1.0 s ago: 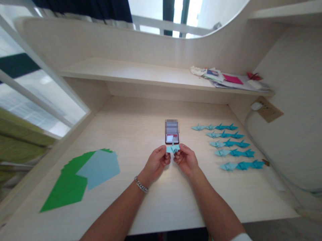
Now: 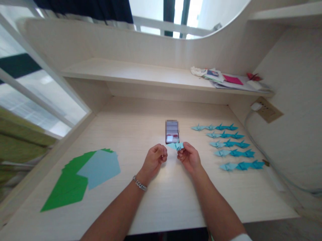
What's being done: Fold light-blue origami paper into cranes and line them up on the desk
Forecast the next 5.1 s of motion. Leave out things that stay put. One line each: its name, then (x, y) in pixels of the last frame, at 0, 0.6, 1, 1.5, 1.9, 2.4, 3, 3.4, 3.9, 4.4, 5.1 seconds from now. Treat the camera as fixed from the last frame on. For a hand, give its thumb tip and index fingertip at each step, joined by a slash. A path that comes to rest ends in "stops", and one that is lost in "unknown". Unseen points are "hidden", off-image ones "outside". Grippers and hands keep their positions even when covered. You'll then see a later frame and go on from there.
light-blue paper crane: (178, 147) (173, 143) (175, 144) (197, 135) (197, 133) (198, 134) stops
left hand: (164, 148)/(163, 155) (166, 146)/(166, 152) (169, 148)/(170, 153) (173, 151)/(172, 155) (174, 152)/(173, 155) (174, 153)/(173, 156) (173, 153)/(173, 156) (174, 157)/(172, 161) (101, 170)/(95, 166) (101, 171)/(102, 166) (104, 171)/(102, 166)
right hand: (183, 144)/(184, 148) (179, 147)/(179, 147) (178, 148)/(178, 148) (199, 138)/(198, 138) (202, 136)/(200, 136) (203, 137)/(201, 137) (202, 139)/(202, 137) (190, 164)/(187, 163) (190, 165)/(186, 165) stops

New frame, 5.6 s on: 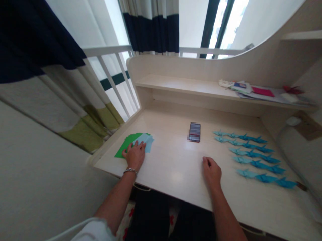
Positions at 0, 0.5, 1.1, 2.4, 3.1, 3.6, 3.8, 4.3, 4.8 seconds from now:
light-blue origami paper sheet: (143, 141) (143, 142) (163, 147) (192, 149) stops
left hand: (145, 144)/(145, 142) (141, 143)/(140, 141) (159, 150)/(160, 144) (188, 145)/(189, 143) (191, 149)/(192, 146) (189, 148)/(190, 144) (189, 148)/(190, 143) (189, 149)/(190, 145) (190, 149)/(192, 146)
right hand: (206, 159)/(204, 159) (206, 159)/(204, 159) (175, 157)/(177, 151) (200, 158)/(199, 147) (199, 149)/(199, 144) (196, 148)/(194, 144) (196, 148)/(194, 145) stops

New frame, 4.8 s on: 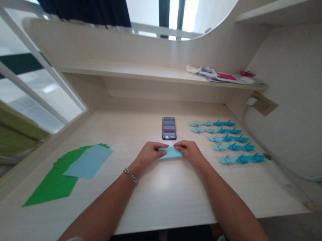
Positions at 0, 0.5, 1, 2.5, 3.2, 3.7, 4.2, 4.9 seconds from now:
light-blue origami paper sheet: (171, 153) (168, 153) (168, 157) (169, 156) (169, 156) (168, 157) (168, 158) (167, 160)

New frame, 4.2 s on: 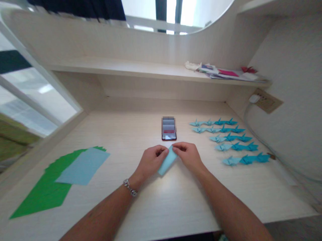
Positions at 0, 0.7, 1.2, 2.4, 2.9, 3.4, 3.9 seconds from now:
light-blue origami paper sheet: (168, 161) (167, 162) (168, 163) (169, 156) (170, 154) (173, 150) (171, 150)
left hand: (168, 151)/(170, 154) (169, 152)/(171, 155) (170, 152)/(171, 155) (168, 147)/(167, 149) (167, 146)/(168, 146) (169, 149)/(171, 152) (168, 149)/(169, 152)

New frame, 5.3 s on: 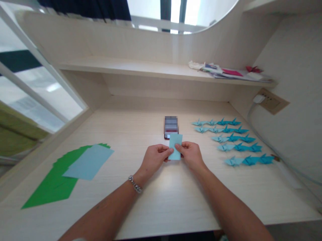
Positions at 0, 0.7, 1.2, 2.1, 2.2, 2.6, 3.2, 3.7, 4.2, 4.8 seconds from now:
light-blue origami paper sheet: (175, 147) (173, 144) (171, 145) (169, 155) (169, 157) (170, 157) (173, 161) (165, 148) (172, 161) (175, 162)
left hand: (174, 150)/(172, 153) (172, 148)/(171, 150) (170, 147)/(169, 149) (169, 147)/(166, 142) (172, 152)/(169, 145) (160, 140)/(158, 137) (171, 149)/(171, 151) (161, 140)/(160, 140) (171, 153)/(172, 155) (172, 155)/(173, 155)
right hand: (176, 146)/(175, 148) (176, 144)/(176, 148) (174, 146)/(174, 150) (172, 151)/(173, 155) (172, 153)/(173, 156) (174, 153)/(175, 156) (177, 153)/(174, 154) (184, 145)/(183, 147) (177, 150)/(177, 151) (179, 148)/(179, 148)

